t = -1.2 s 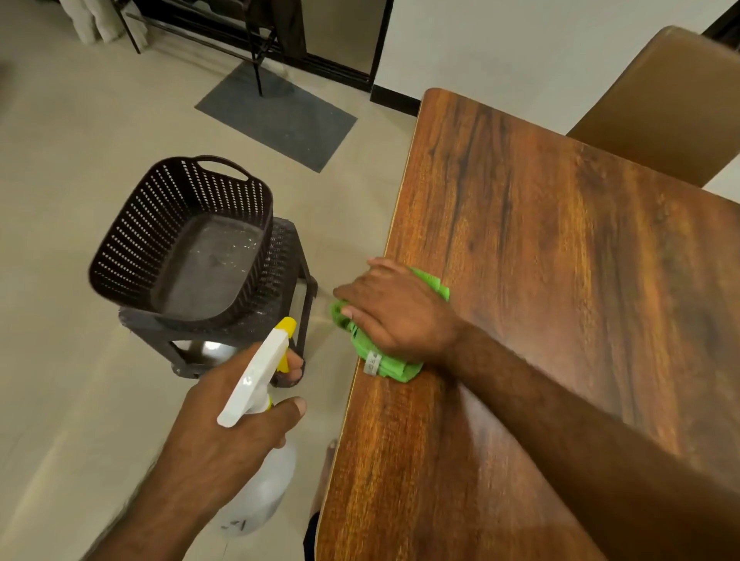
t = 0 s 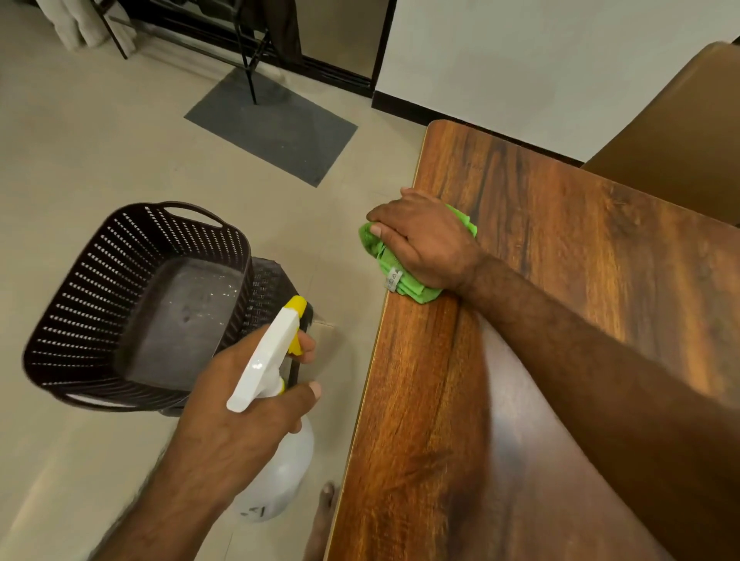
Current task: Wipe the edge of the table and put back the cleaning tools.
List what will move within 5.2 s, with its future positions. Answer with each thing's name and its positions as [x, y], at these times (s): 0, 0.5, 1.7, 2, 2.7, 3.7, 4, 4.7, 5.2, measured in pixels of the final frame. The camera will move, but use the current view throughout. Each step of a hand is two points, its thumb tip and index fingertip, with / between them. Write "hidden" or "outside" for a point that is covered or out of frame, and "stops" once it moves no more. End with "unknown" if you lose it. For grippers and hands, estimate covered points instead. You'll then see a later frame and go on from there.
green cleaning cloth: [414, 254] [427, 170] [409, 344] [372, 517] outside hidden outside [222, 433] [208, 390]
white spray bottle with yellow nozzle: [273, 426] [330, 303] outside outside hidden hidden hidden [122, 298] [134, 326]
left hand: [319, 384]/[320, 351] [362, 285]/[361, 260] [315, 551]/[301, 532] outside unknown
right hand: [377, 221]/[372, 220] [413, 132]/[415, 113] [363, 332]/[381, 275] [321, 503]/[329, 432] outside unknown

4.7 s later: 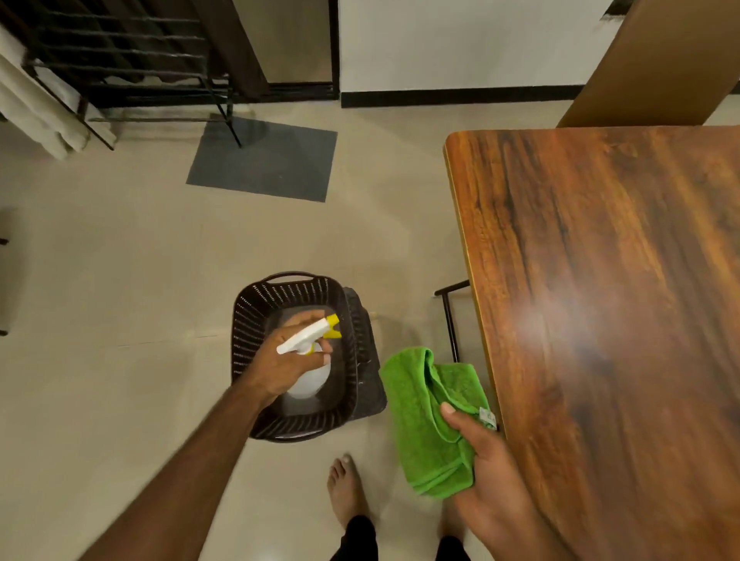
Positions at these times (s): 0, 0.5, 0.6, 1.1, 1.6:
green cleaning cloth: [434, 419] [400, 399] [395, 400] [400, 390] [395, 382]
white spray bottle with yellow nozzle: [308, 361] [307, 376] [303, 377] [301, 384] hidden
left hand: [326, 362]/[328, 321] [326, 392]/[334, 371] [316, 407]/[332, 354] [289, 359]/[305, 329] [377, 329]/[365, 342]
right hand: [442, 411]/[424, 392] [424, 383]/[400, 368] [414, 380]/[395, 369] [387, 394]/[392, 365] [385, 354]/[373, 342]

